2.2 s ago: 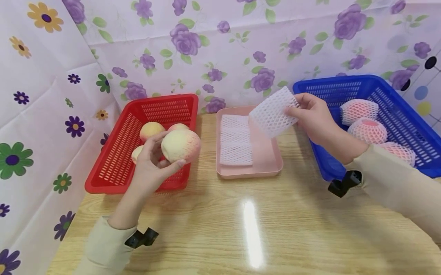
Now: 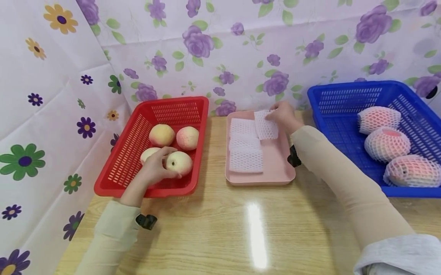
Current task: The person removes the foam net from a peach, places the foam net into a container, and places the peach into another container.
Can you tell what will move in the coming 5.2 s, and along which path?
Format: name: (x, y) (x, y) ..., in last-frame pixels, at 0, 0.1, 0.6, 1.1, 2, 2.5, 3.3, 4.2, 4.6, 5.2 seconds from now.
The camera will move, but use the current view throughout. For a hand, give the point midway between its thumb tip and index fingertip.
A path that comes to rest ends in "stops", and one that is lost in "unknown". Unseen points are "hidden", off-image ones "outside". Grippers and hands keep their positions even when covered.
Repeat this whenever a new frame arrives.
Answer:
left hand: (178, 162) (178, 162) (179, 162) (177, 161) (198, 127) (235, 120) (285, 133) (319, 158) (331, 169) (331, 166)
right hand: (266, 116) (266, 116) (271, 111) (275, 108) (297, 80) (335, 64) (378, 83) (378, 105) unknown

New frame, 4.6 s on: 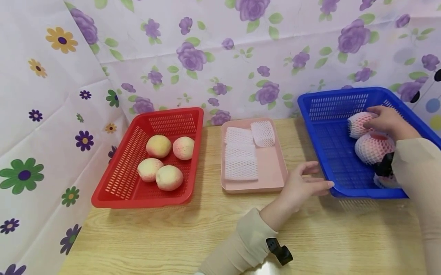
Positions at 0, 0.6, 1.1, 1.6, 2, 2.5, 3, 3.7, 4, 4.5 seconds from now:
pink peach: (361, 125) (357, 125) (353, 125) (352, 126) (354, 124) (350, 119) (349, 114) (352, 107) (358, 107) (360, 110)
white foam net: (361, 125) (357, 125) (353, 125) (352, 126) (354, 124) (350, 119) (349, 114) (353, 107) (358, 107) (361, 110)

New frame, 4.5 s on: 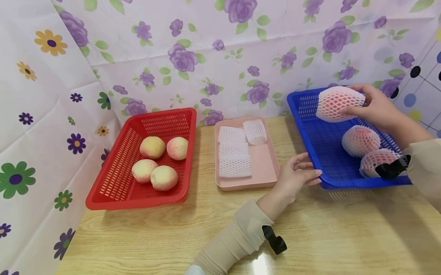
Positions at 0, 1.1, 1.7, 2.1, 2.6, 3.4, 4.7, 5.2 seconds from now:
pink peach: (340, 104) (343, 128) (336, 142) (329, 151) (315, 159) (280, 185) (274, 214) (267, 214)
white foam net: (340, 104) (344, 128) (338, 142) (330, 151) (317, 159) (280, 185) (274, 214) (267, 214)
left hand: (310, 162) (310, 161) (306, 157) (303, 146) (298, 156) (264, 181) (261, 210) (258, 208)
right hand: (337, 102) (339, 125) (335, 138) (325, 146) (312, 155) (279, 180) (271, 210) (273, 208)

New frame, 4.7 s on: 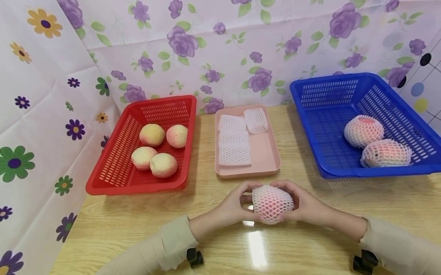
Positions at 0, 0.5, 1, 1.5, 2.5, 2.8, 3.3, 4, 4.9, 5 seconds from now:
pink peach: (272, 204) (266, 203) (263, 202) (263, 199) (266, 195) (268, 191) (270, 187) (266, 187) (259, 183) (258, 184)
white foam net: (272, 204) (266, 203) (263, 202) (263, 199) (266, 195) (268, 191) (271, 187) (268, 187) stops
left hand: (259, 199) (257, 197) (249, 192) (251, 194) (252, 190) (251, 185) (253, 184) (253, 183) stops
right hand: (269, 199) (271, 198) (273, 196) (270, 198) (268, 192) (268, 188) (269, 184) (270, 185) (273, 183) (273, 182)

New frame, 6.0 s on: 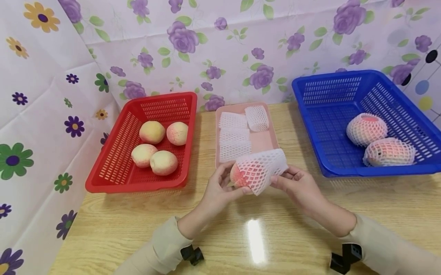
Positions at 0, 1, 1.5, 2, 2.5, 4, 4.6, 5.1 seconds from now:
pink peach: (249, 173) (213, 169) (171, 156) (144, 155) (134, 161) (138, 172) (140, 175) (140, 175)
white foam net: (262, 170) (264, 135) (262, 119) (258, 124) (261, 125) (258, 136) (260, 136) (262, 137)
left hand: (242, 174) (207, 170) (167, 158) (144, 154) (134, 160) (138, 171) (136, 163) (143, 137)
right hand: (267, 172) (270, 135) (269, 120) (264, 121) (266, 122) (263, 132) (264, 129) (265, 120)

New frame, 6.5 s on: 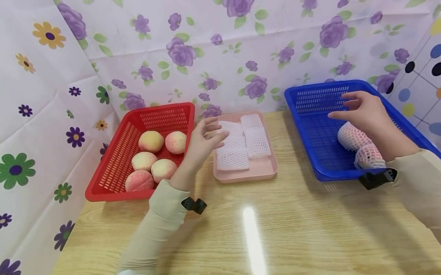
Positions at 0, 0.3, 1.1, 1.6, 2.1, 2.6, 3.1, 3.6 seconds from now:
left hand: (220, 125) (239, 127) (282, 142) (301, 149) (307, 153) stops
right hand: (329, 103) (343, 107) (360, 116) (359, 122) (357, 128) (351, 132) (345, 132) (342, 133)

